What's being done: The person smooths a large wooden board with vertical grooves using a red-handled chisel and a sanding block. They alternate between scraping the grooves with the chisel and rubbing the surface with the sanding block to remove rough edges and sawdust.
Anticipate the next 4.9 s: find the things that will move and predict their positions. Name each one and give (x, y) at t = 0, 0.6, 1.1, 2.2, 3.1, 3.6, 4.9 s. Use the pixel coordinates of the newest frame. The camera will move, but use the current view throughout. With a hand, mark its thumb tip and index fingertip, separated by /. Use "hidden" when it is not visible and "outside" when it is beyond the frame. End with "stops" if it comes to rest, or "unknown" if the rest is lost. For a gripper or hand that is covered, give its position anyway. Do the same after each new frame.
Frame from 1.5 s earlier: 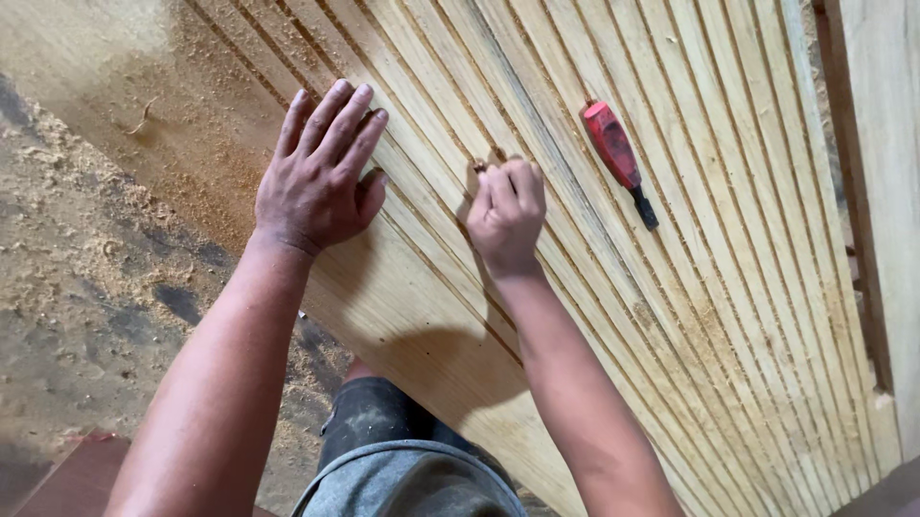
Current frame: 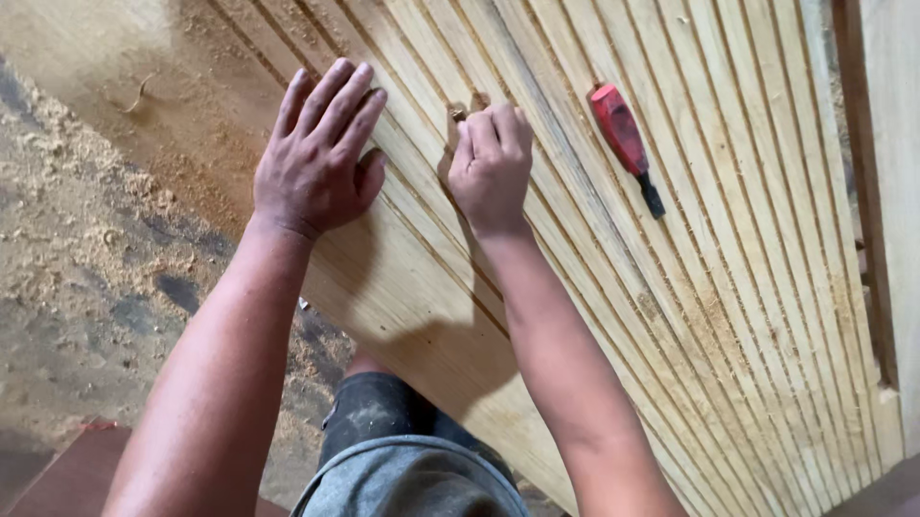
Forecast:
small brown sanding block: (470, 111) (492, 142) (535, 209) (563, 248) (549, 229) (521, 196) (507, 156)
right hand: (476, 138)/(476, 142) (485, 157)/(489, 153) (533, 222)/(531, 220) (556, 250)/(556, 252) (555, 237)/(550, 233) (531, 223)/(525, 211) (513, 187)/(509, 182)

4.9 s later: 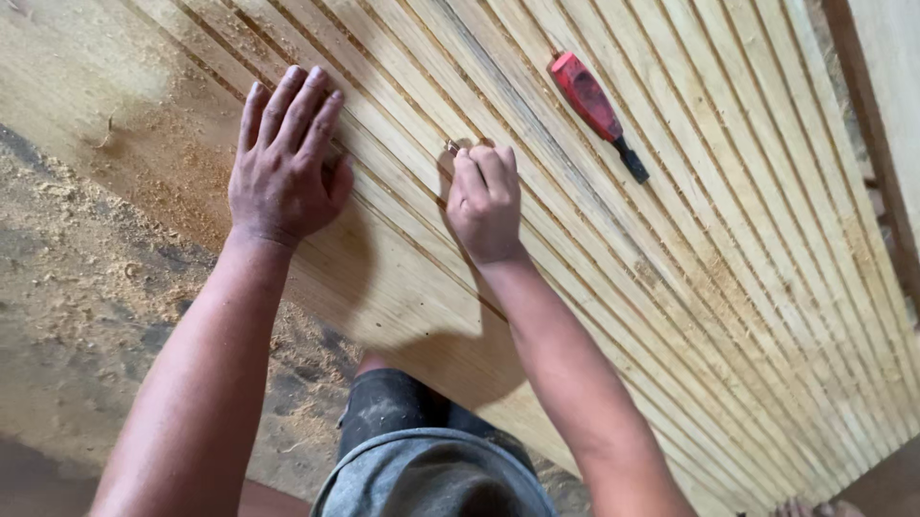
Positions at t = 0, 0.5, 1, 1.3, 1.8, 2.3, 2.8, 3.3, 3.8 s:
small brown sanding block: (466, 148) (489, 158) (568, 231) (588, 238) (562, 199) (522, 167) (511, 148) (486, 125) (460, 102)
right hand: (477, 178)/(472, 173) (488, 177)/(486, 176) (565, 245)/(565, 243) (581, 246)/(586, 244) (552, 208)/(557, 210) (521, 187)/(524, 185) (516, 173)/(516, 170) (485, 143)/(490, 146) (458, 113)/(460, 114)

